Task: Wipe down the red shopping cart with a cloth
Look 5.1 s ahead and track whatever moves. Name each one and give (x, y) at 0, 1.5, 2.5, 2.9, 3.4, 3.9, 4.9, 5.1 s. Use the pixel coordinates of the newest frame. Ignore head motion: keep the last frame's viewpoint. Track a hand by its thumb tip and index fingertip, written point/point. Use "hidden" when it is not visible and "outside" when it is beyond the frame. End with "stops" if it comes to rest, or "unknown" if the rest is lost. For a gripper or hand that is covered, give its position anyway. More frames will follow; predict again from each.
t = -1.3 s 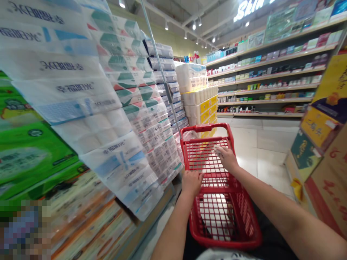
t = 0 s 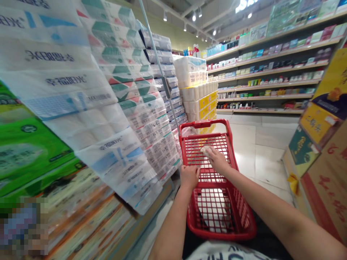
white cloth: (206, 150) (213, 143) (211, 154) (210, 155) (212, 153) (211, 147) (194, 140) (196, 141)
red shopping cart: (213, 181) (212, 181) (213, 181) (213, 181) (212, 180) (209, 177) stops
left hand: (199, 168)/(198, 172) (199, 169)/(198, 172) (199, 169)/(198, 172) (198, 169)/(198, 171) (215, 162)/(213, 154) (209, 153)/(212, 145) (197, 147)/(200, 138) (196, 148)/(200, 139)
right hand: (209, 157)/(204, 150) (216, 151)/(209, 143) (226, 163)/(215, 152) (225, 162)/(217, 150) (223, 161)/(217, 149) (226, 161)/(217, 149) stops

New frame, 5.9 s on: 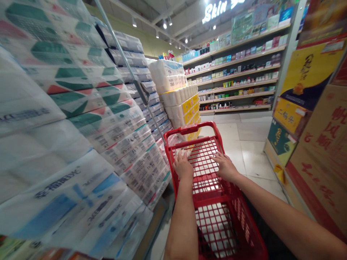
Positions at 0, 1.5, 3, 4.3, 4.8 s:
white cloth: (182, 154) (186, 152) (183, 152) (189, 152) (183, 154)

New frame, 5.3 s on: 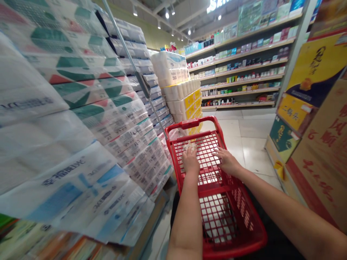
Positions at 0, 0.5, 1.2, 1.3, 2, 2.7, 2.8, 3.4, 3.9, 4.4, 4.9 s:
white cloth: (190, 147) (194, 146) (198, 147) (198, 147) (198, 149) (196, 148) (196, 148) (194, 137) (195, 135) (197, 138) (201, 135)
red shopping cart: (208, 186) (211, 183) (212, 183) (213, 183) (214, 186) (211, 187) (210, 186) (207, 181) (207, 176) (205, 174) (207, 172)
left hand: (192, 157)/(196, 149) (200, 155)/(202, 147) (211, 161)/(206, 149) (211, 160)/(206, 150) (211, 161)/(205, 148) (209, 161)/(205, 148) (209, 162)/(205, 149) (196, 149)/(198, 136) (201, 142)/(203, 136) (199, 145)/(201, 136) (200, 142)/(202, 134)
right hand: (221, 163)/(211, 155) (222, 162)/(211, 152) (222, 160)/(210, 153) (223, 160)/(211, 154) (211, 171)/(208, 157) (211, 161)/(205, 153) (211, 161)/(204, 153) (211, 157)/(204, 153) (211, 155)/(204, 150) (209, 151)/(204, 149) (213, 152)/(204, 145)

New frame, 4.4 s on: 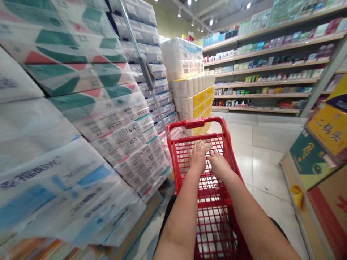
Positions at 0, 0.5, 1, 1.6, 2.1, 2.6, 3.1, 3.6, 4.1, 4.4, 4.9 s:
white cloth: (202, 146) (207, 143) (208, 140) (206, 143) (194, 145) (200, 146) (187, 146) (195, 146) (191, 147) (192, 147) (187, 149)
red shopping cart: (205, 194) (208, 191) (216, 181) (212, 183) (207, 185) stops
left hand: (203, 155)/(207, 144) (204, 151)/(209, 142) (209, 146)/(213, 139) (205, 152)/(210, 144) (199, 153)/(204, 145) (198, 153)/(205, 147) (193, 152)/(197, 144) (197, 154)/(201, 147) (196, 153)/(199, 147) (195, 152)/(199, 147) (192, 154)/(196, 147)
right hand: (214, 166)/(208, 161) (219, 166)/(209, 155) (222, 155)/(215, 149) (219, 158)/(211, 148) (215, 161)/(207, 151) stops

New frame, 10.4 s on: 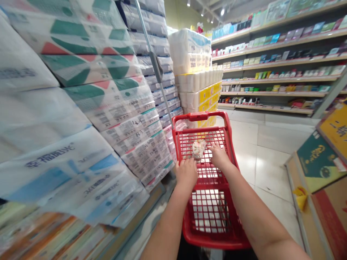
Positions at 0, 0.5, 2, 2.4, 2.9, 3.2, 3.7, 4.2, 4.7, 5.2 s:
white cloth: (198, 149) (200, 155) (208, 177) (204, 178) (221, 172) (220, 171) (205, 175) (217, 171) (210, 169) (210, 168)
red shopping cart: (209, 182) (211, 191) (211, 195) (212, 195) (211, 194) (211, 194) (210, 195) (212, 194) (213, 190) (216, 188)
left hand: (196, 161)/(195, 159) (200, 174)/(197, 174) (196, 176)/(195, 176) (196, 176)/(196, 177) (197, 176)/(196, 176) (197, 176)/(196, 176) (197, 176)/(196, 176) (197, 176)/(196, 176) (198, 172)/(197, 172) (200, 169)/(200, 169)
right hand: (215, 158)/(207, 148) (207, 161)/(205, 147) (207, 186)/(201, 177) (209, 187)/(198, 181) (215, 180)/(209, 170) (215, 181)/(209, 171) (211, 186)/(201, 178) (213, 183)/(206, 172) (212, 180)/(204, 170) (215, 179)/(206, 168)

